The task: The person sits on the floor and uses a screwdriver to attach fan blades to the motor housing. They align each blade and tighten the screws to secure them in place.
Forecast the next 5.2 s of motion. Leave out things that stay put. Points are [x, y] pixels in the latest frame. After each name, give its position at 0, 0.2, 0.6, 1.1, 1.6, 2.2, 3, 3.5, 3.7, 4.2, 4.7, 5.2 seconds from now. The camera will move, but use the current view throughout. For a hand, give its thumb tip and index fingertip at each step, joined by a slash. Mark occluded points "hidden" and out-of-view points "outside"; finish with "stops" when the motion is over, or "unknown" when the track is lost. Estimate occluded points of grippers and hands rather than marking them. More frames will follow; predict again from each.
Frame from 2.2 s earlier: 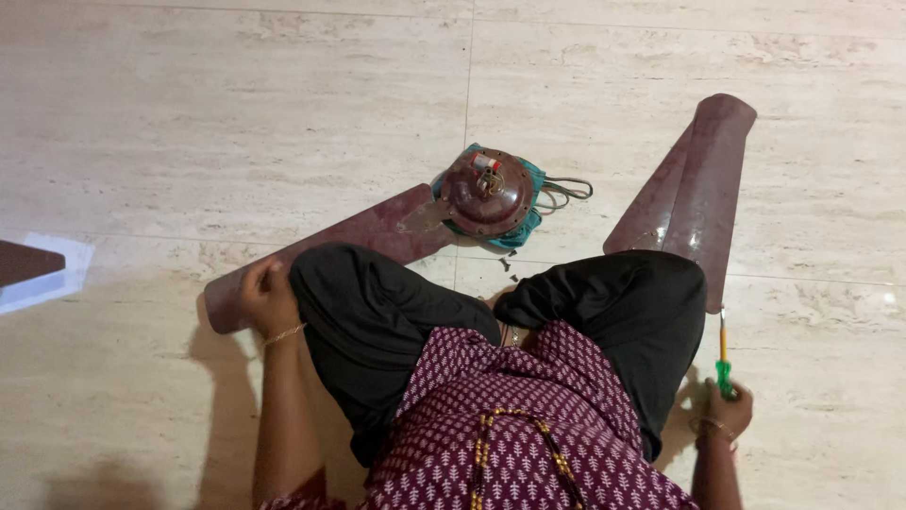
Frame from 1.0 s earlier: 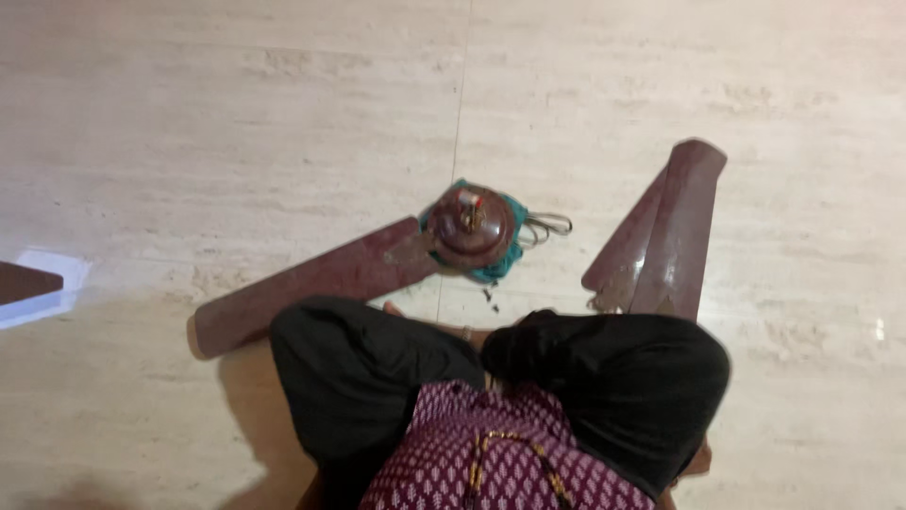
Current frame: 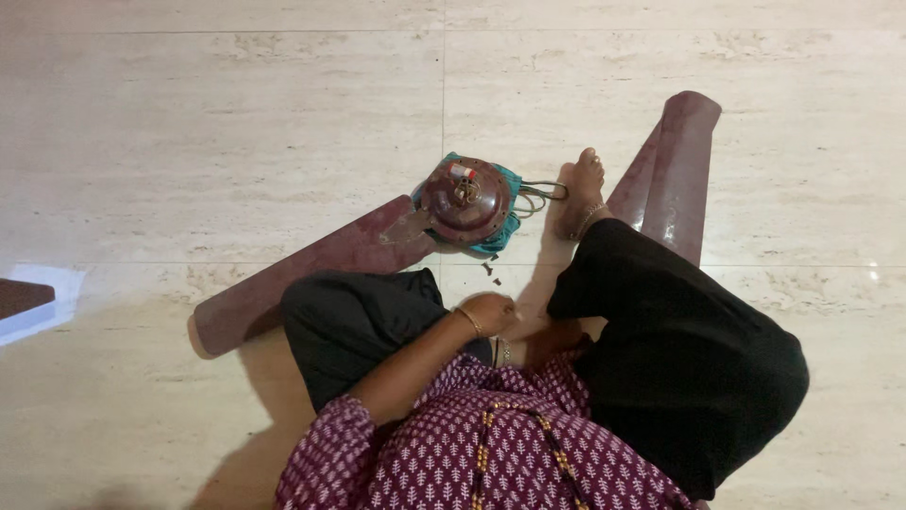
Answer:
green-handled screwdriver: hidden hidden [746, 299] [690, 256] [694, 263] [720, 297] [665, 263] [665, 271] [652, 262] [683, 258] [677, 248] [679, 245]
maroon fan blade: [681, 184] [681, 184] [681, 184] [681, 184] [681, 184] [681, 184] [671, 176] [678, 178] [684, 179] [685, 174] [683, 172] [688, 163]
maroon fan blade: [637, 184] [637, 184] [637, 184] [637, 184] [637, 184] [637, 184] [634, 179] [640, 177] [645, 177] [647, 176] [669, 175] [679, 166]
left hand: [510, 314]/[505, 312] [527, 362]/[513, 356] [524, 374]/[500, 363] [500, 343]/[490, 334] [507, 294]/[502, 294] [584, 301]/[590, 261] [597, 295]/[612, 270] [600, 294]/[614, 269] [599, 293]/[613, 268] [598, 288]/[610, 263] [592, 286]/[604, 263] [583, 279]/[585, 255]
right hand: [572, 158]/[577, 163] [580, 169]/[593, 168] [681, 311]/[691, 305] [613, 242]/[636, 228] [559, 198]/[582, 173] [562, 202]/[586, 169] [562, 204]/[586, 163] [565, 183]/[580, 167] [576, 173]/[584, 166] [662, 262]/[666, 261] [654, 255]/[654, 254] [657, 253]/[662, 250]

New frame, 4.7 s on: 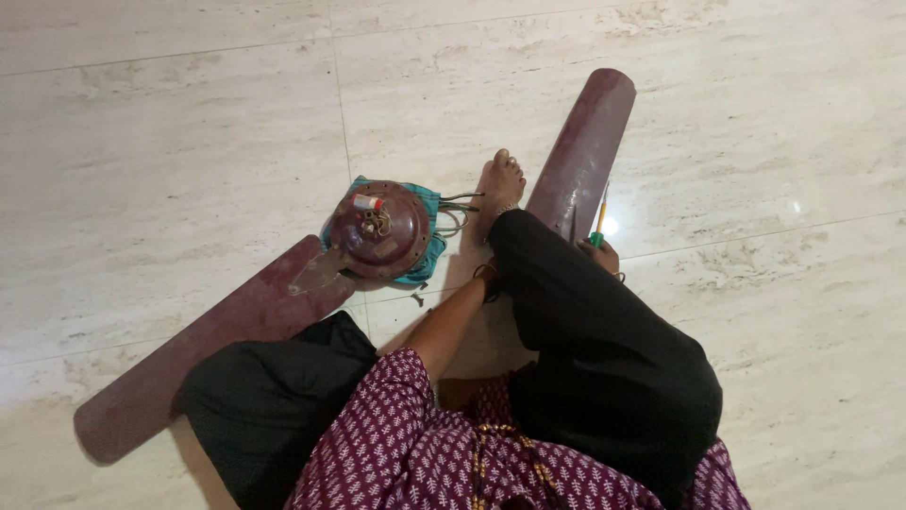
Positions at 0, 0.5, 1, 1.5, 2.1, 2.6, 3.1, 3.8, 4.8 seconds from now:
green-handled screwdriver: [599, 227] [599, 224] [731, 202] [579, 232] [328, 364] [491, 256] [484, 263] [540, 231] [570, 208]
maroon fan blade: [582, 163] [585, 154] [710, 105] [446, 176] outside [90, 483] [64, 481] [353, 148] [513, 174]
maroon fan blade: [571, 166] [578, 155] [706, 104] [456, 164] [29, 308] [108, 472] [85, 469] [398, 126] [509, 178]
left hand: [526, 277]/[534, 251] [515, 272]/[514, 246] [461, 397]/[469, 375] [396, 306]/[407, 278] [174, 381]/[155, 373] [114, 507]/[97, 508] [114, 502]/[98, 503] [330, 180]/[319, 156] [508, 217]/[500, 212]
right hand: [578, 237]/[578, 235] [580, 235]/[585, 231] [701, 228]/[705, 221] [567, 270]/[566, 263] [344, 382]/[332, 356] [489, 280]/[496, 272] [491, 291]/[498, 277] [519, 252]/[521, 239] [560, 230]/[567, 224]

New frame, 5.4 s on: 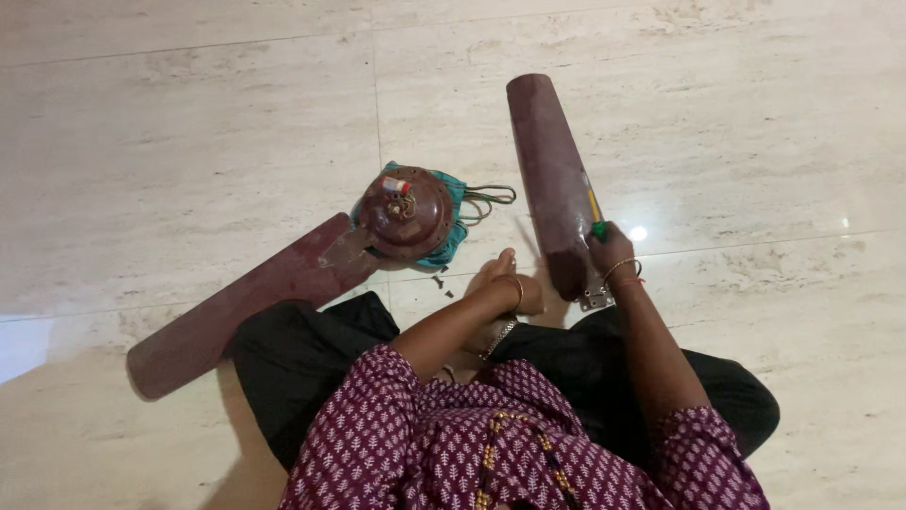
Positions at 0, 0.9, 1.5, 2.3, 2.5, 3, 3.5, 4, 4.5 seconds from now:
green-handled screwdriver: [596, 215] [457, 273] [486, 222] [466, 237] [463, 243] [561, 181] [610, 247] [599, 220] [588, 217]
maroon fan blade: [555, 184] [502, 207] [502, 207] [502, 207] [502, 207] [502, 207] [536, 183] [539, 190] [529, 194]
maroon fan blade: [552, 186] hidden hidden hidden hidden hidden hidden hidden [501, 220]
left hand: [546, 299]/[530, 299] [464, 346]/[461, 329] [453, 307]/[446, 305] [417, 281]/[407, 268] [342, 257]/[334, 251] [400, 276]/[395, 266] [461, 341]/[440, 348] [466, 339]/[442, 344] [469, 332]/[447, 337]
right hand: [586, 238]/[596, 235] [464, 295]/[472, 280] [481, 245]/[496, 243] [488, 264]/[484, 244] [492, 265]/[485, 248] [540, 186]/[555, 174] [538, 224]/[573, 204] [565, 230]/[585, 222] [563, 226]/[596, 223]

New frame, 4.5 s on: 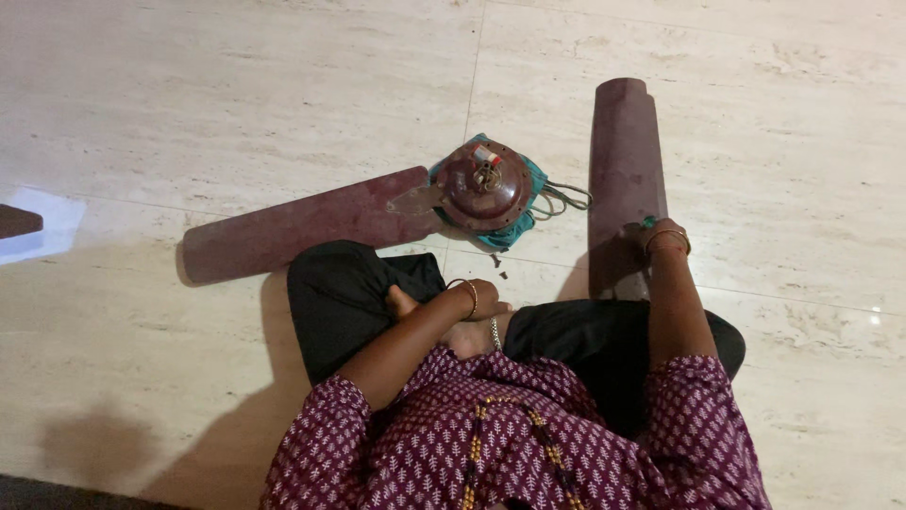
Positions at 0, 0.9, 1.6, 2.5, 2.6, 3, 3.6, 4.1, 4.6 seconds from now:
green-handled screwdriver: [650, 227] [656, 224] [625, 231] [583, 245] [582, 243] [589, 242] [584, 253] [596, 246] [570, 240]
maroon fan blade: [621, 184] [765, 102] [757, 125] [684, 185] [672, 180] [670, 176] [640, 191] [628, 204] [632, 206]
teal drawstring cloth bag: [514, 225] [514, 225] [516, 227] [480, 236] [473, 235] stops
left hand: [510, 309]/[485, 310] [515, 223]/[519, 201] [494, 235]/[509, 216] [476, 234]/[474, 233] [482, 256]/[479, 255] [440, 268]/[438, 264] [443, 254]/[440, 252] [444, 255]/[441, 253] [477, 276]/[465, 266]
right hand: [623, 230]/[655, 234] [673, 190]/[689, 189] [645, 195]/[657, 194] [600, 209]/[610, 211] [599, 208]/[609, 210] [602, 208]/[615, 213] [594, 212]/[600, 217] [581, 224]/[583, 239] [551, 236]/[559, 240]

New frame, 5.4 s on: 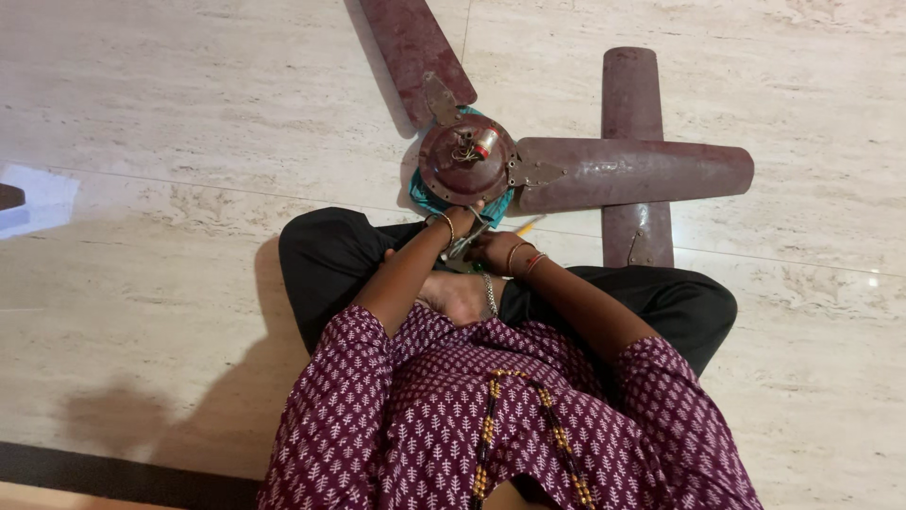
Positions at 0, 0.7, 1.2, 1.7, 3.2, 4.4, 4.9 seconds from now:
green-handled screwdriver: [518, 232] [527, 224] [531, 226] [523, 233] [594, 191] [605, 176] [574, 170]
maroon fan blade: [633, 171] [633, 171] [633, 171] [633, 171] [645, 203] [659, 215] [658, 211]
left hand: [485, 201]/[470, 217] [465, 228]/[458, 228] [460, 227]/[453, 229] [491, 186]/[492, 186] [532, 194]/[533, 201] [564, 217]/[577, 191] [571, 218]/[575, 196]
right hand: [482, 264]/[468, 259] [493, 246]/[486, 236] [495, 246]/[491, 240] [504, 236]/[499, 230] [576, 197]/[580, 190] [586, 178]/[591, 169] [542, 167]/[543, 159]

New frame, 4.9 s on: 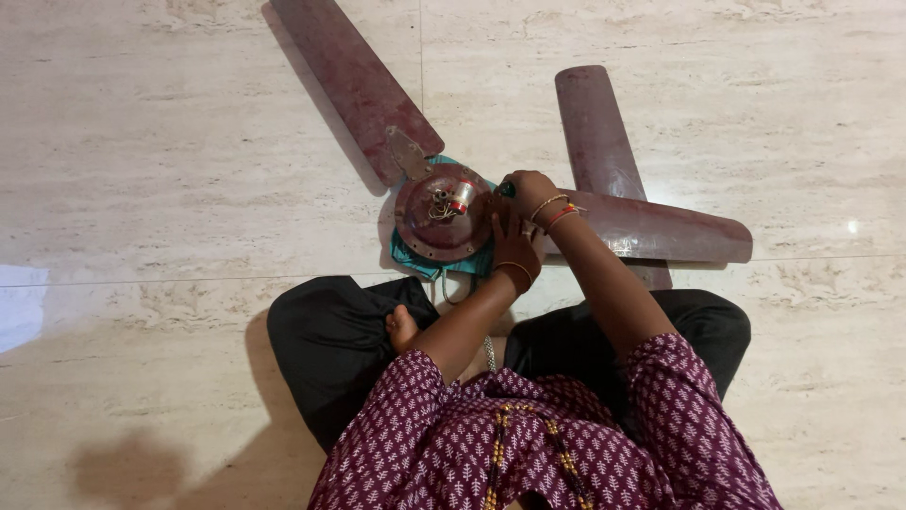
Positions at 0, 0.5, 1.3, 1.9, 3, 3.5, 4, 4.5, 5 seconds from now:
green-handled screwdriver: [535, 197] [540, 196] [542, 191] [542, 201] [537, 197] [538, 204] [545, 168] [509, 159] [507, 160]
maroon fan blade: [623, 227] [621, 215] [620, 218] [619, 218] [621, 215] [623, 217] [626, 217] [626, 216] [628, 209]
left hand: [540, 244]/[541, 221] [544, 241]/[535, 219] [540, 243]/[536, 219] [541, 240]/[542, 212] [537, 238]/[538, 215] [541, 240]/[539, 211] [541, 235]/[551, 204] stops
right hand: [503, 199]/[502, 190] [497, 200]/[499, 193] [498, 199]/[497, 193] [490, 197]/[499, 193] [494, 198]/[492, 185] [490, 188]/[493, 176] [536, 160]/[539, 143] [499, 150]/[516, 131] [494, 149]/[516, 132]

